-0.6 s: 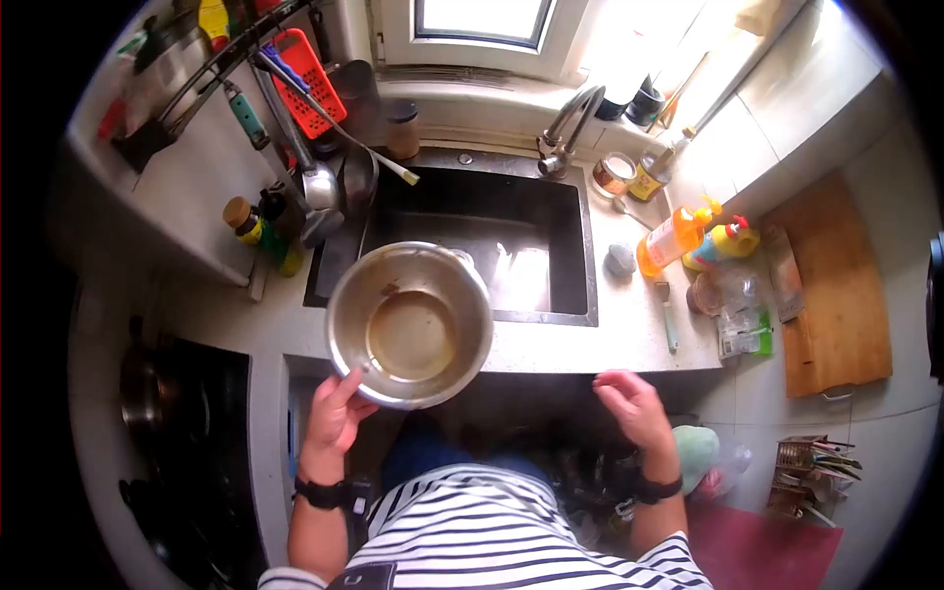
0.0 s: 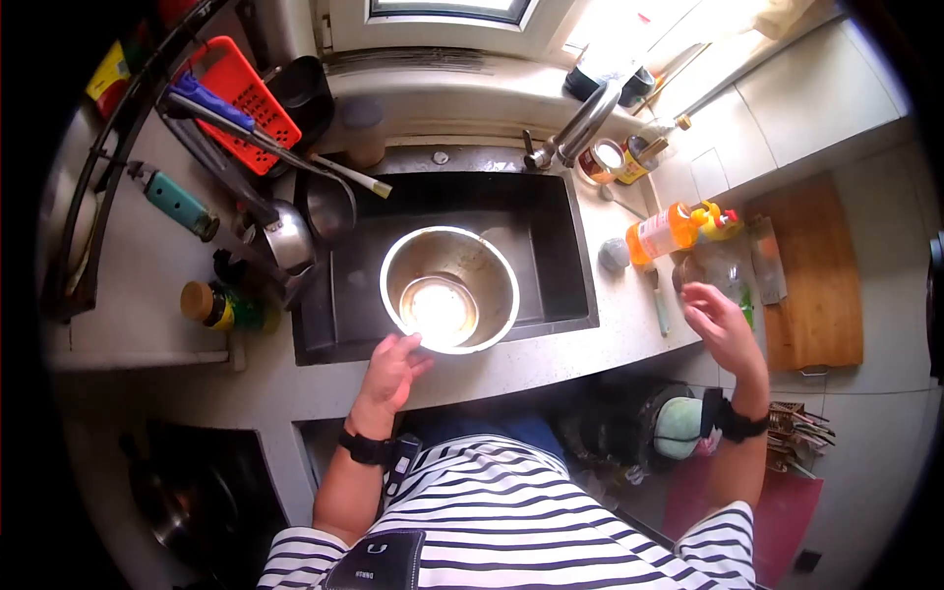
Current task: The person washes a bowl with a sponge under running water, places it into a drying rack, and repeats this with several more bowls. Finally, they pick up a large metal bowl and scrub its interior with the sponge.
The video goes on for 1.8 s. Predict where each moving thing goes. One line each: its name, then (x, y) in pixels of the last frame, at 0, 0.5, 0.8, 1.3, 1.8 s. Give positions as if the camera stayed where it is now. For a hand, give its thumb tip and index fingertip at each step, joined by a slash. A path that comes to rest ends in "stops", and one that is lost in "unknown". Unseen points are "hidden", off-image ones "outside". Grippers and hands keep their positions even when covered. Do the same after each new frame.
stainless steel bowl: (448, 289) (466, 277) (479, 267) (492, 241) (500, 231)
gray scouring sponge: (614, 255) hidden hidden hidden (555, 254)
left hand: (415, 335)/(417, 328) (437, 323)/(437, 319) (454, 309)/(453, 303) (476, 275)/(472, 274) (489, 278)/(481, 269)
right hand: (686, 311)/(684, 293) (551, 179)/(549, 160) (524, 161)/(521, 132) (575, 220)/(572, 196) (565, 261)/(555, 243)

